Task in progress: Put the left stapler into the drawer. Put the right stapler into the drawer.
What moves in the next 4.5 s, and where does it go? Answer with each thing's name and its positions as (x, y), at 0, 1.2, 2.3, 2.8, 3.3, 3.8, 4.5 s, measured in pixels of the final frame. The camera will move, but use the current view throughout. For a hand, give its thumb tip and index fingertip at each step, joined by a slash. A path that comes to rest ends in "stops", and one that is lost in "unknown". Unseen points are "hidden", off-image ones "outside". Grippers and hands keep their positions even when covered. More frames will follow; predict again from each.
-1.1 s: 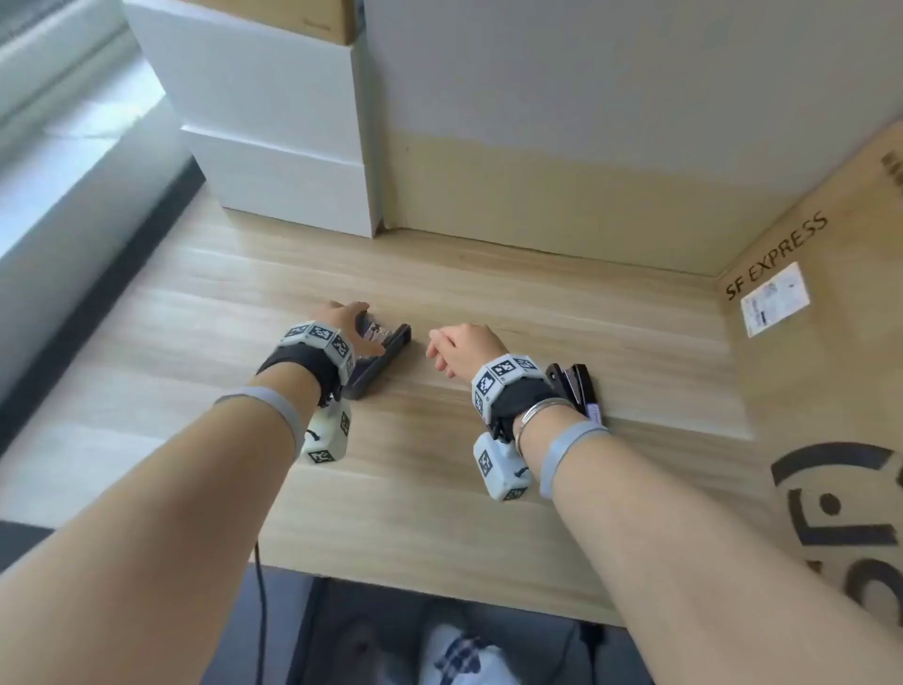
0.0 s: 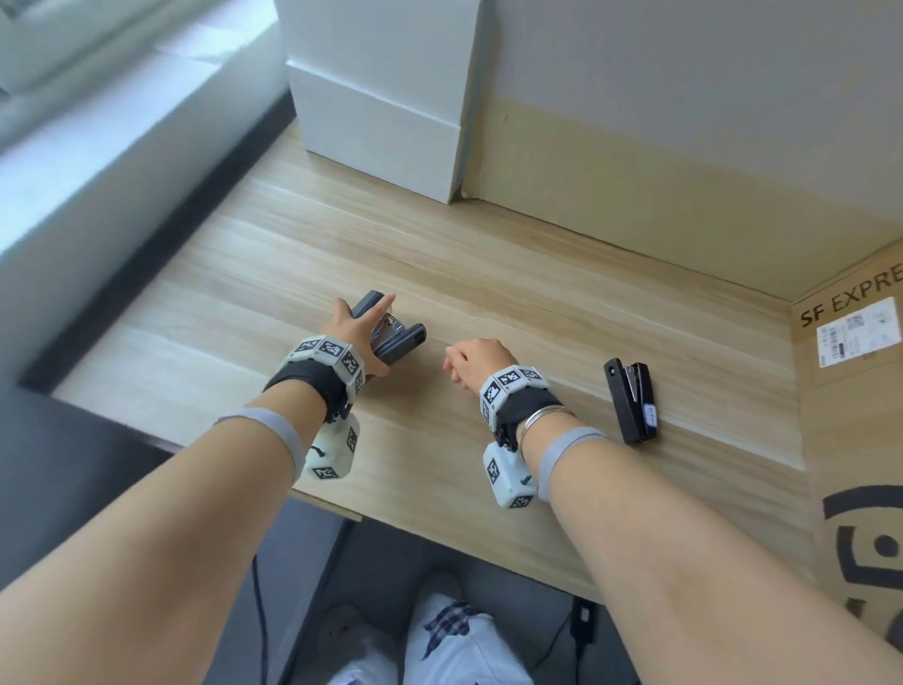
dark grey stapler: (384, 333) (169, 537) (201, 534) (214, 538) (212, 547) stops
left hand: (383, 372)/(390, 299) (150, 592)/(155, 516) (162, 547)/(189, 506) (181, 561)/(198, 494) (185, 544)/(180, 519) (240, 483)/(246, 475) (440, 389)/(441, 383)
right hand: (453, 352)/(444, 377) (249, 425)/(241, 429) (251, 423)/(244, 428) (248, 423)/(243, 429) (259, 430)/(251, 434) (379, 404)/(368, 408) (615, 381)/(645, 377)

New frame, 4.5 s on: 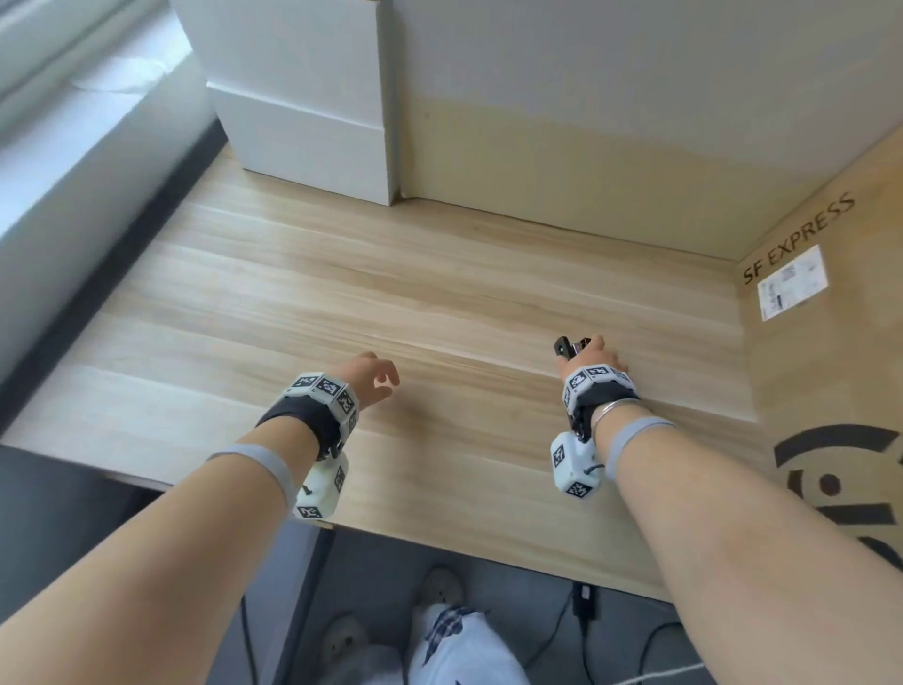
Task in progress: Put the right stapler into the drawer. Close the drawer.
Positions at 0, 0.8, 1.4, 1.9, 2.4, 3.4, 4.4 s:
black stapler with white label: (576, 362) (470, 379) (158, 537) (231, 577) (258, 587) (216, 624) hidden
grey drawer with wooden front: (254, 607) (254, 607) (254, 607) (254, 607) (254, 607) (237, 594) (257, 508)
left hand: (390, 387)/(392, 381) (333, 412)/(342, 408) (100, 553)/(133, 543) (110, 624)/(135, 619) (141, 622)/(162, 616) outside (174, 618)/(163, 614)
right hand: (563, 358)/(593, 351) (446, 390)/(492, 356) (117, 581)/(171, 506) (214, 573)/(242, 559) (238, 582)/(280, 568) (212, 561)/(225, 563) (263, 447)/(265, 460)

